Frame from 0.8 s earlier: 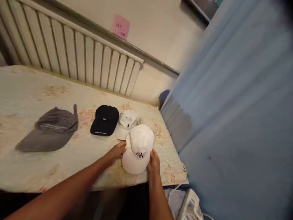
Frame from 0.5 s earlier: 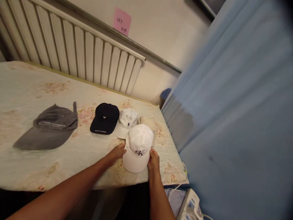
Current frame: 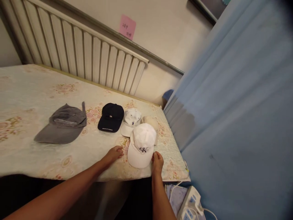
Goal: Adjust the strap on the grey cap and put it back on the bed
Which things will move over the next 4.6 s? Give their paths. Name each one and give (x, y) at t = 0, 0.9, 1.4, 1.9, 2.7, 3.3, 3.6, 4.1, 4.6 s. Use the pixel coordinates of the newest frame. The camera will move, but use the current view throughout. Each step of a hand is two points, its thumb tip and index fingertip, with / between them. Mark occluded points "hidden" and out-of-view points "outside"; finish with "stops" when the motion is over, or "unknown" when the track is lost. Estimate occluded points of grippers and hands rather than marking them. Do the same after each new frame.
grey baseball cap: (63, 125) (63, 125) (65, 126) (66, 144) (71, 154) (81, 152) (79, 153) (74, 165) (81, 174)
left hand: (123, 153)/(124, 149) (52, 149)/(50, 149) (58, 142)/(54, 140) (63, 164)/(60, 161) (56, 155)/(53, 157) (65, 140)/(66, 141) (64, 138)/(72, 132) (67, 144)/(79, 140) (49, 157)/(72, 146)

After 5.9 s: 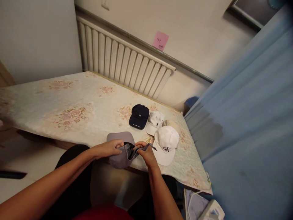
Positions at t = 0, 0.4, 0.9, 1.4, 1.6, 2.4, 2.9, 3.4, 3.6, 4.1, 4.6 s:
left hand: (123, 153)/(122, 151) (126, 150)/(127, 150) (127, 150)/(124, 151) (127, 153)/(125, 154) (127, 152)/(125, 154) (127, 151)/(125, 152) (126, 152)/(124, 151) (125, 153)/(125, 151) (124, 152)/(125, 150) (120, 147)/(120, 144) (119, 145)/(120, 141)
right hand: (137, 150)/(136, 145) (140, 151)/(137, 143) (141, 143)/(140, 144) (142, 141)/(141, 138) (144, 139)/(140, 142) (130, 147)/(130, 148) (127, 150)/(129, 149) (127, 151)/(129, 149) (128, 149)/(130, 148) (146, 133)/(148, 135) (141, 137)/(142, 139)

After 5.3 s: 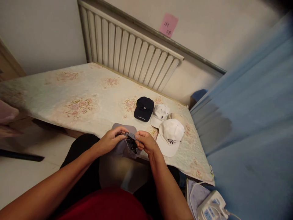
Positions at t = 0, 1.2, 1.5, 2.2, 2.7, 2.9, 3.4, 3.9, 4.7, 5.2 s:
left hand: (126, 135)/(128, 133) (127, 138)/(130, 137) (127, 139)/(130, 137) (129, 141)/(129, 141) (130, 141)/(128, 138) (129, 143)/(128, 140) (129, 140)/(126, 143) (127, 141)/(122, 142) (126, 139)/(121, 141) (124, 150)/(124, 145)
right hand: (135, 136)/(136, 139) (131, 139)/(131, 142) (130, 138)/(131, 141) (130, 139)/(132, 136) (129, 142)/(129, 135) (129, 143)/(128, 138) (129, 145)/(129, 140) (137, 142)/(135, 139) (133, 144)/(132, 141) (129, 147)/(128, 145)

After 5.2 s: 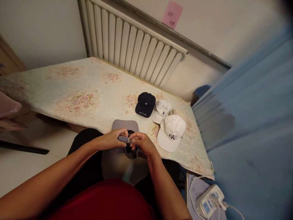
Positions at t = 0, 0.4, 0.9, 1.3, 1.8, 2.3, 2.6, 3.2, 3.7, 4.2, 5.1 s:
left hand: (126, 144)/(125, 139) (128, 141)/(126, 138) (131, 141)/(128, 140) (127, 139)/(127, 141) (132, 145)/(134, 147) (131, 144)/(134, 146) (131, 142)/(134, 144) (126, 138)/(127, 141) (124, 140)/(124, 140) stops
right hand: (131, 141)/(130, 139) (131, 141)/(129, 138) (128, 143)/(128, 139) (131, 143)/(131, 139) (133, 139)/(132, 139) (134, 139)/(133, 138) (133, 142)/(132, 138) (137, 139)/(135, 137) (137, 138)/(135, 136) (135, 139)/(133, 138) (134, 141)/(133, 141)

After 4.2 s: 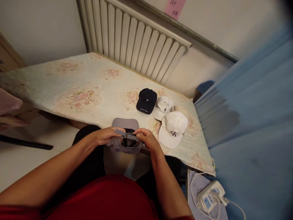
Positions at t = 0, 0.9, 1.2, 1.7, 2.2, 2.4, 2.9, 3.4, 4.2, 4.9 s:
left hand: (125, 136)/(125, 137) (126, 137)/(125, 137) (126, 137)/(126, 136) (128, 138)/(128, 138) (128, 139)/(128, 139) (130, 140)/(131, 140) (129, 141)/(130, 141) (130, 140)/(130, 140) (131, 140)/(130, 140) (132, 142)/(129, 140)
right hand: (136, 135)/(134, 134) (135, 138)/(134, 138) (135, 138)/(134, 137) (132, 140)/(130, 136) stops

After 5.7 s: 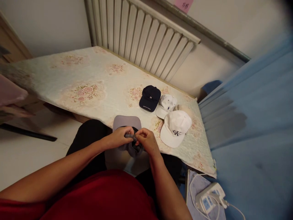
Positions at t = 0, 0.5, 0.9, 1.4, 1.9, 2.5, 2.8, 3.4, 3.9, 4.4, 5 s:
left hand: (133, 139)/(132, 137) (133, 139)/(133, 138) (134, 139)/(134, 138) (134, 139)/(135, 138) (133, 139)/(133, 138) (133, 138)/(134, 134) (134, 137)/(132, 136) (134, 139)/(131, 138) (129, 141)/(126, 139) (125, 142)/(123, 140) (126, 143)/(128, 141)
right hand: (136, 136)/(136, 136) (137, 137)/(136, 136) (138, 137)/(137, 137) (137, 136)/(137, 136) (135, 140)/(136, 136) (135, 139)/(135, 136) (134, 141)/(134, 137) (134, 142)/(133, 139) (134, 143)/(133, 139) (130, 144)/(129, 141) (131, 142)/(133, 144)

